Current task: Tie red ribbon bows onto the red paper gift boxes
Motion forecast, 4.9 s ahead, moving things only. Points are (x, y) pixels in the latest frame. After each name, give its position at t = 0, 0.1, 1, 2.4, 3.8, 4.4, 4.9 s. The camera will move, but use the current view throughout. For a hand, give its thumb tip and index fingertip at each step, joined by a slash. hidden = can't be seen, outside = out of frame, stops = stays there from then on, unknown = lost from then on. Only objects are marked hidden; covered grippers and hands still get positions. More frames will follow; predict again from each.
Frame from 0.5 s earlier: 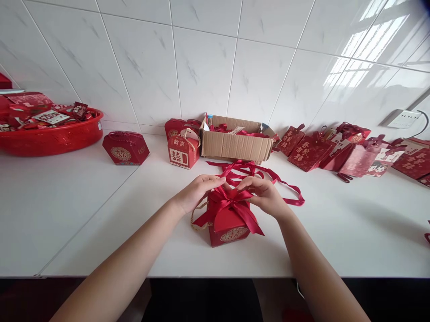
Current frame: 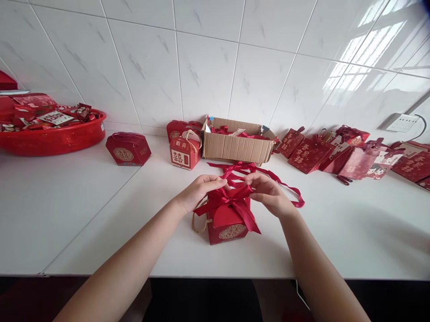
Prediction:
left hand: (229, 180)/(231, 191) (228, 181)/(230, 191) (229, 184)/(230, 194) (224, 176)/(226, 194) (235, 204)/(228, 203) (232, 201)/(226, 201) (233, 199)/(226, 201)
right hand: (250, 196)/(245, 182) (250, 190)/(243, 178) (233, 207)/(232, 207) (248, 203)/(235, 186) (242, 184)/(246, 196) (244, 203)/(242, 187) (240, 194)/(238, 189)

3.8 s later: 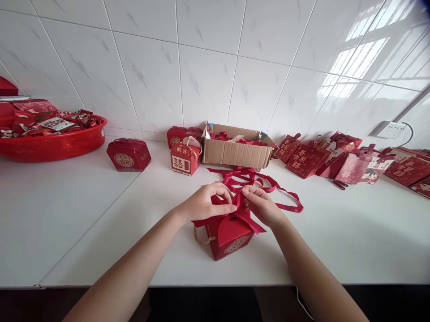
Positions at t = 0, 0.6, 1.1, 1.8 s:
right hand: (243, 191)/(247, 202) (246, 210)/(243, 194) (242, 201)/(240, 196) (246, 200)/(246, 196)

